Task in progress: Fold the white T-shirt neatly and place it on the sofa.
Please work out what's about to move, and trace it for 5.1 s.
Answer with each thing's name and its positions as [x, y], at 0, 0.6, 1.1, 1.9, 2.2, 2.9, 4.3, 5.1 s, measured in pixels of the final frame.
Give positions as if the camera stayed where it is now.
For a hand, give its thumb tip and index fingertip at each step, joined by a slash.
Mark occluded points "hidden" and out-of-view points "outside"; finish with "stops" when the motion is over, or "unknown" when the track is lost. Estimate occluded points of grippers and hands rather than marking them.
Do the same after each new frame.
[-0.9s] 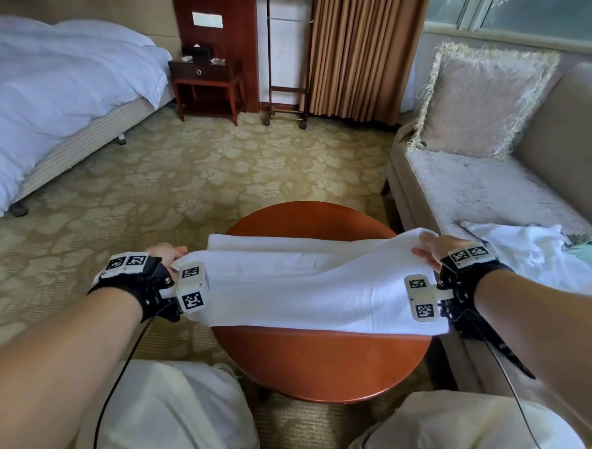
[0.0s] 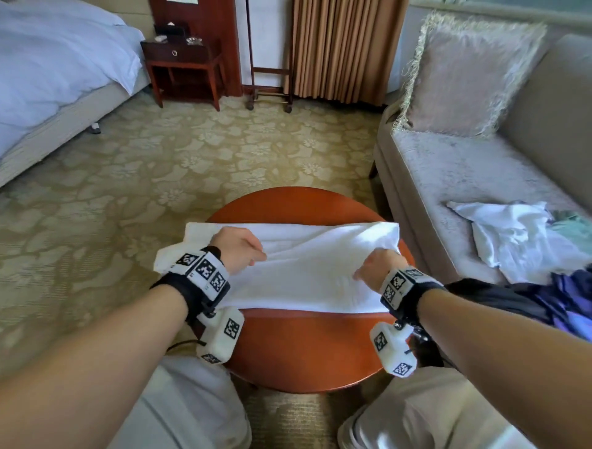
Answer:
white T-shirt: [301, 267] [306, 272] [304, 272] [291, 270] [292, 282] [276, 279] [270, 271] [294, 302]
left hand: [265, 258]/[262, 255] [280, 271]/[272, 253] [252, 242]/[255, 228] [215, 298]/[193, 284] [198, 301]/[191, 273] [177, 237]/[182, 241] [251, 305]/[221, 280] [257, 343]/[228, 298]
right hand: [357, 274]/[367, 265] [387, 255]/[402, 244] [406, 238]/[403, 241] [290, 299]/[319, 255] [314, 301]/[333, 260] [265, 250]/[269, 237] [301, 269]/[326, 230] [338, 328]/[369, 278]

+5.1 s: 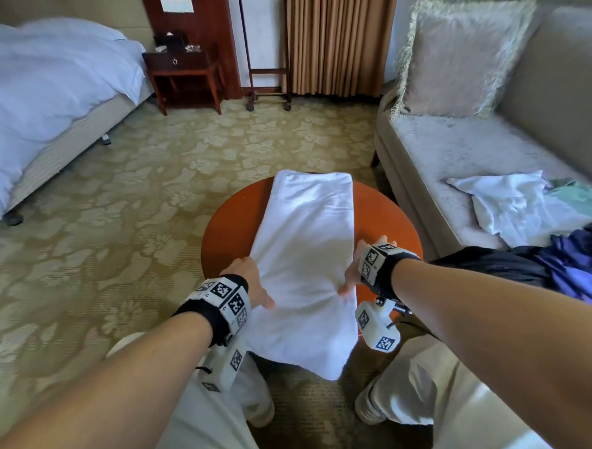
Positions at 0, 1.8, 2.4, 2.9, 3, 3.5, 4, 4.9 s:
white T-shirt: [305, 268] [309, 306] [309, 270] [304, 255] [303, 254] [305, 251] [307, 249] [306, 241]
left hand: [275, 305]/[245, 269] [248, 303]/[239, 285] [254, 257]/[256, 233] [263, 211]/[258, 216] [265, 208]/[259, 215] [273, 197]/[268, 211] [275, 206]/[275, 203] [267, 232]/[251, 225]
right hand: [346, 287]/[373, 244] [392, 304]/[390, 308] [368, 233]/[364, 221] [346, 197]/[349, 201] [345, 194]/[348, 198] [352, 200]/[352, 194] [345, 195]/[347, 196] [350, 227]/[357, 232]

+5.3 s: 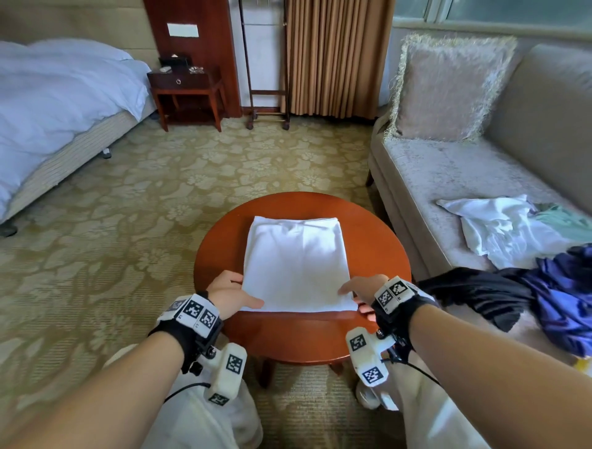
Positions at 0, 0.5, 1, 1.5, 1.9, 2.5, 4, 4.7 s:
white T-shirt: [296, 265] [297, 272] [296, 278] [297, 280] [293, 281] [296, 279] [295, 295] [303, 270]
left hand: [263, 305]/[250, 287] [253, 299]/[240, 288] [251, 304]/[238, 310] [281, 259]/[274, 238] [291, 269]/[283, 244] [260, 303]/[235, 295] [244, 283]/[243, 274] [255, 245]/[241, 259]
right hand: [335, 295]/[348, 297] [348, 306]/[354, 297] [342, 307]/[355, 299] [307, 269]/[317, 242] [288, 266]/[299, 244] [342, 299]/[354, 293] [348, 320]/[351, 307] [345, 248]/[344, 261]

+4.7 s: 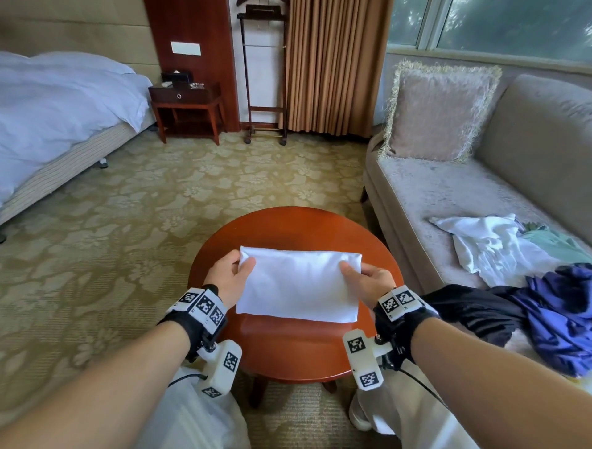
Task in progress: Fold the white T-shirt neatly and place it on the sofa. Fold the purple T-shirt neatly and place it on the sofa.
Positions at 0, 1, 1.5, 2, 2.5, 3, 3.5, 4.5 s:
white T-shirt: [298, 285] [297, 291] [299, 302] [377, 283] outside outside outside outside
purple T-shirt: [560, 315] [560, 315] [560, 315] [560, 315] [560, 315] [560, 315] [560, 315] [580, 312]
left hand: [251, 259]/[236, 273] [271, 273]/[237, 273] [275, 287]/[242, 280] [348, 269]/[330, 267] [582, 284]/[567, 276] outside outside [569, 357]/[570, 339]
right hand: [340, 264]/[339, 277] [330, 277]/[349, 281] [333, 293]/[348, 291] [419, 277]/[440, 269] outside outside outside outside

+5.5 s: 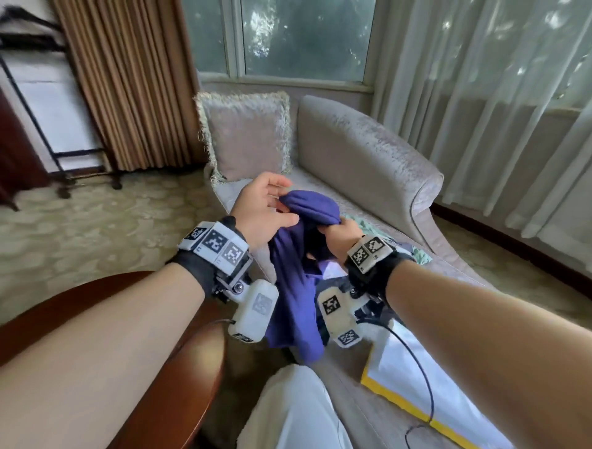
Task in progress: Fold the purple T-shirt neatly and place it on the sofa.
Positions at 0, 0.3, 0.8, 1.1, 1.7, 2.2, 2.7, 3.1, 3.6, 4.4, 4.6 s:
purple T-shirt: [298, 264] [199, 236] outside outside [9, 353] [38, 353] [51, 348] [59, 398] [56, 371] [21, 389] [33, 385]
left hand: [297, 224]/[291, 188] [190, 250]/[181, 234] outside outside outside [9, 390]/[8, 344] outside outside outside outside outside

